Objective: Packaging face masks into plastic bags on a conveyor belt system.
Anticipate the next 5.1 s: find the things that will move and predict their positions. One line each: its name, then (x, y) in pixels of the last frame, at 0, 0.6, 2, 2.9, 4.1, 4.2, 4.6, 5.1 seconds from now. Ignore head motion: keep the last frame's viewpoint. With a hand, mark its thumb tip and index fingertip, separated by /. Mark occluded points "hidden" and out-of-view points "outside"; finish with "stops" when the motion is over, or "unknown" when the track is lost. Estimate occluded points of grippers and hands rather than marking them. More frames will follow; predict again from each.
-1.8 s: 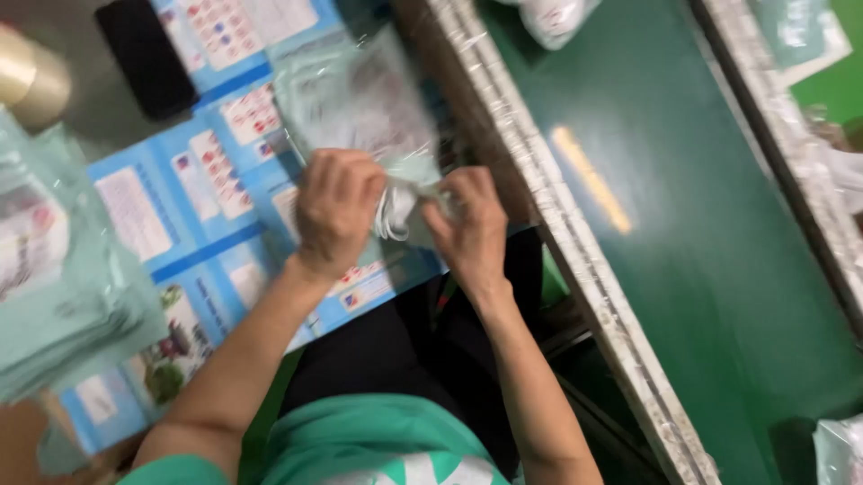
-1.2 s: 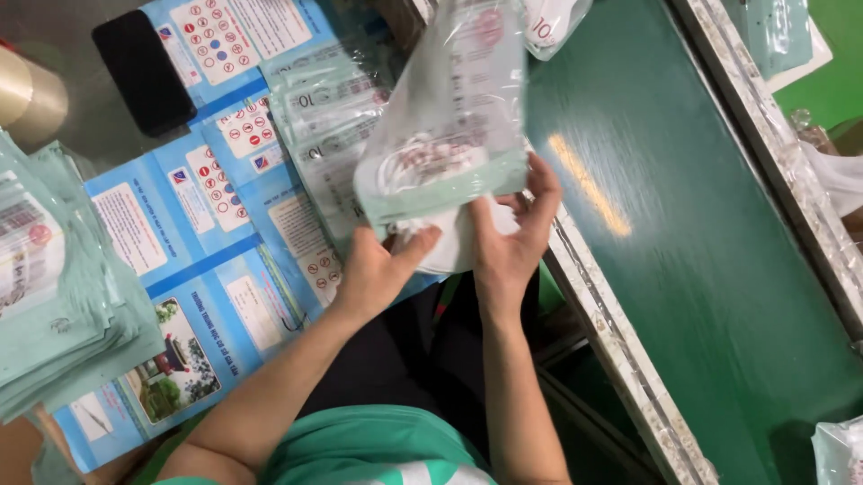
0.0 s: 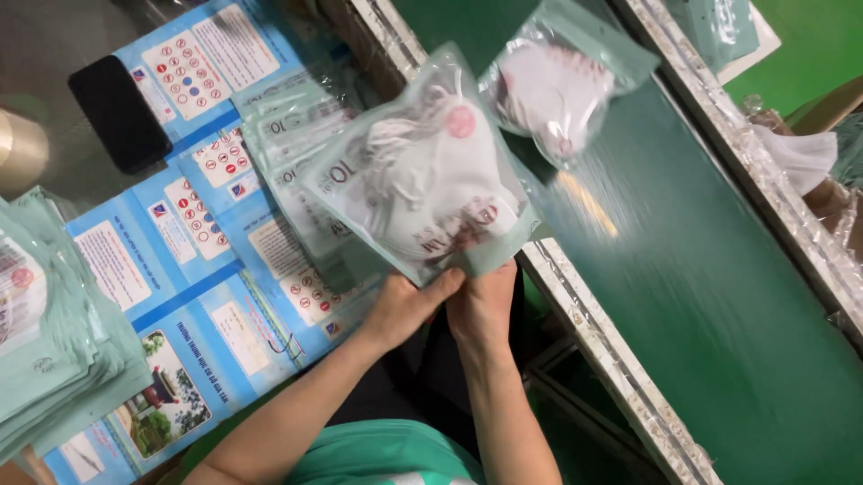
mint green plastic mask bag: (422, 172) (466, 271) (799, 365) hidden hidden hidden hidden hidden
stack of white face masks: hidden outside hidden (656, 236) (656, 202) (659, 202) (637, 197) (375, 244)
right hand: (470, 241)/(467, 233) (475, 286)/(478, 266) (675, 330)/(747, 294) (645, 262)/(698, 206) (647, 235)/(709, 188) (671, 227)/(693, 192) (661, 213)/(670, 194) (397, 232)/(403, 215)

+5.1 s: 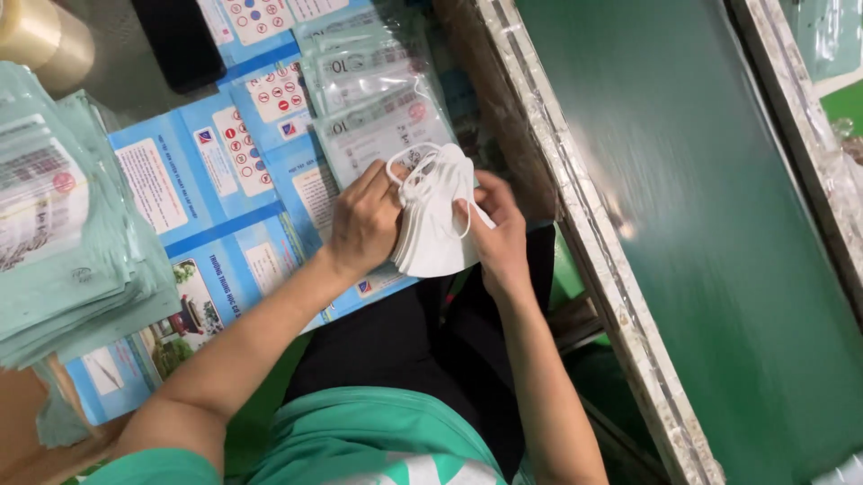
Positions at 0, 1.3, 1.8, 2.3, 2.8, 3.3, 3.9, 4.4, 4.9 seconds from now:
stack of white face masks: (436, 213) (450, 151) (456, 195) (502, 276) (516, 280) hidden hidden hidden hidden
mint green plastic mask bag: (388, 148) (418, 111) (474, 198) (511, 257) (526, 259) hidden hidden hidden hidden
stack of white face masks: hidden outside outside outside outside (691, 99) (770, 224) (692, 219) (722, 224)
left hand: (409, 197)/(413, 188) (433, 212)/(442, 169) (490, 282)/(504, 254) (458, 204)/(452, 216) (524, 237)/(525, 234) unknown
right hand: (458, 204)/(466, 188) (480, 220)/(469, 206) (497, 240)/(515, 221) (606, 250)/(599, 257) (569, 255)/(568, 239) (768, 460)/(803, 460) (720, 223)/(744, 205) (716, 233)/(752, 227) (675, 257)/(840, 204)

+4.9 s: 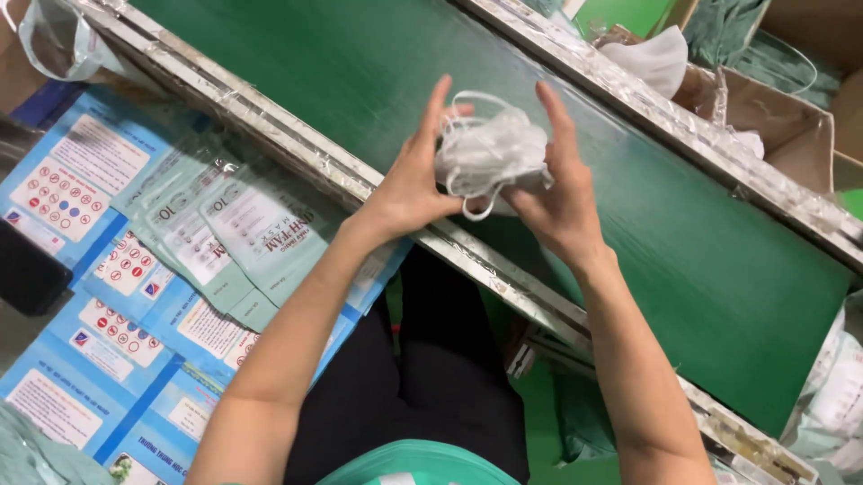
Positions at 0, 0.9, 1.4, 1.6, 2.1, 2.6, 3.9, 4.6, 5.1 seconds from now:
stack of white face masks: (492, 155) (493, 160) (469, 155) (477, 165) (316, 293) (297, 265) hidden (355, 322) (364, 328)
mint green plastic mask bag: (270, 232) (270, 232) (270, 232) (270, 232) (250, 241) (205, 246) (296, 293) (354, 303) (355, 306)
left hand: (487, 223)/(456, 86) (479, 210)/(463, 112) (304, 272)/(300, 259) (299, 273)/(303, 254) (293, 290)/(289, 271) (288, 297)/(278, 295) (301, 304)/(282, 265) (283, 293)/(287, 285) (342, 299)/(342, 297)
right hand: (479, 202)/(544, 91) (472, 203)/(519, 112) (507, 172)/(508, 167) (508, 173)/(509, 176) (333, 272)/(342, 249) (309, 267)/(321, 243) (351, 303)/(356, 279) (425, 244)/(428, 252) (391, 285)/(388, 284)

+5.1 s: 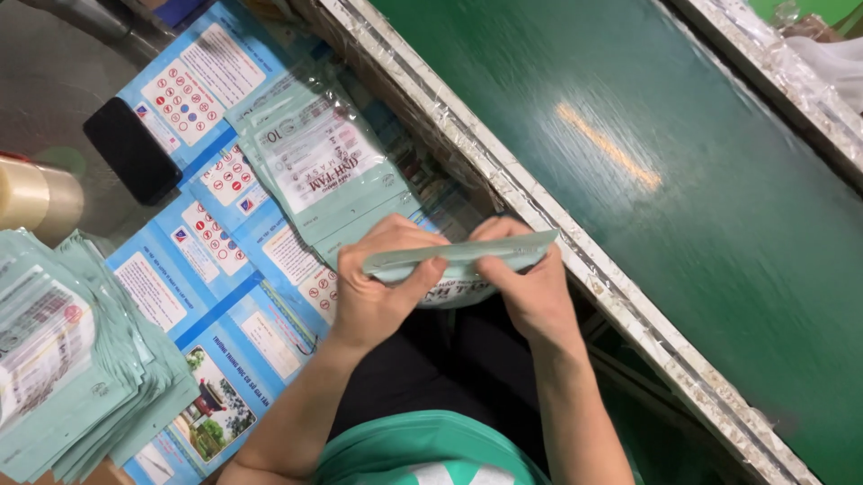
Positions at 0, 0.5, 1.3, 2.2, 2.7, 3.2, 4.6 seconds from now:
stack of white face masks: hidden hidden hidden (635, 81) (616, 120) (606, 125) (359, 203)
mint green plastic mask bag: (330, 172) (330, 172) (330, 172) (330, 172) (330, 172) (330, 172) (285, 172)
left hand: (444, 258)/(444, 255) (485, 176)/(482, 125) unknown
right hand: (490, 254)/(486, 252) (783, 375)/(805, 367) (552, 143)/(579, 85) (735, 97)/(770, 35) (587, 152)/(673, 53) (563, 175)/(687, 55) (378, 192)/(382, 172)

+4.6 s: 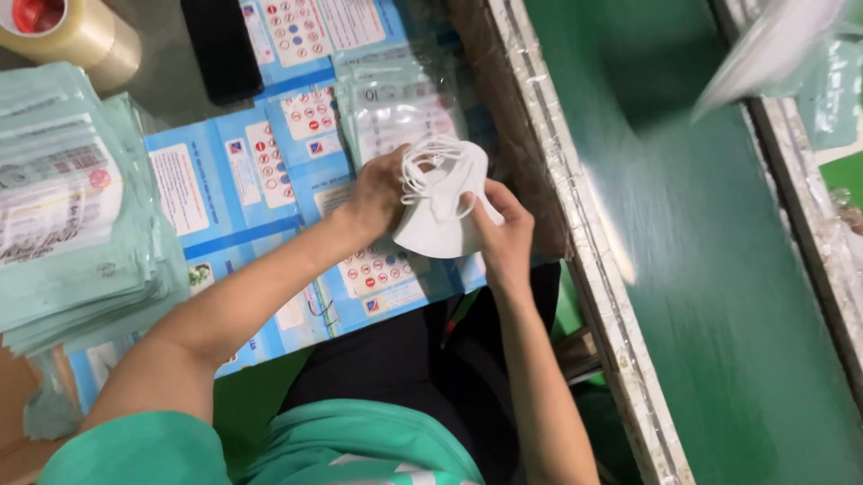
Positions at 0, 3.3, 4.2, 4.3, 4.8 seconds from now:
stack of white face masks: (442, 199) (507, 295) hidden hidden hidden
mint green plastic mask bag: (405, 141) (497, 298) outside outside hidden
filled mint green mask bag: hidden (558, 231) (656, 160) (713, 238) (729, 323)
left hand: (418, 181)/(423, 168) (455, 318)/(447, 301) (634, 194)/(627, 153) (651, 213)/(660, 162) outside
right hand: (469, 199)/(474, 182) (579, 263)/(571, 263) (750, 380)/(780, 364) (685, 319)/(703, 293) (621, 278)/(653, 233)

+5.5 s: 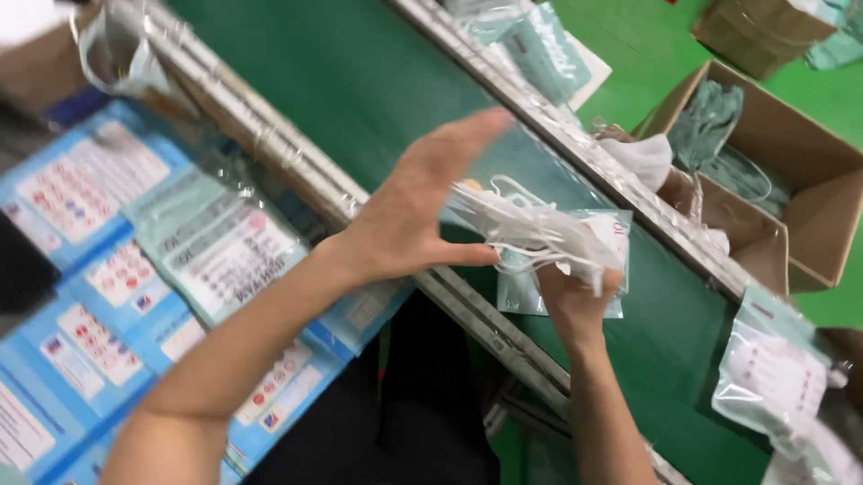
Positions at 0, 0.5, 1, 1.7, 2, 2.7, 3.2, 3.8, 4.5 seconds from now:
stack of white face masks: (537, 232) (568, 243) (553, 244) (569, 263) (569, 248) (536, 243) (511, 232) (434, 243) (244, 319)
left hand: (500, 260)/(506, 144) (490, 264)/(511, 197) (484, 231)/(497, 191) (500, 270)/(519, 190) (503, 279)/(504, 166) (491, 239)/(490, 212) (487, 295)/(474, 168) (405, 274)/(390, 244) (275, 297)/(267, 279)
right hand: (526, 251)/(540, 215) (514, 262)/(579, 181) (494, 269)/(592, 194) (496, 274)/(601, 190) (495, 272)/(616, 186) (515, 250)/(559, 199) (493, 268)/(571, 183) (525, 234)/(527, 223) (313, 289)/(316, 266)

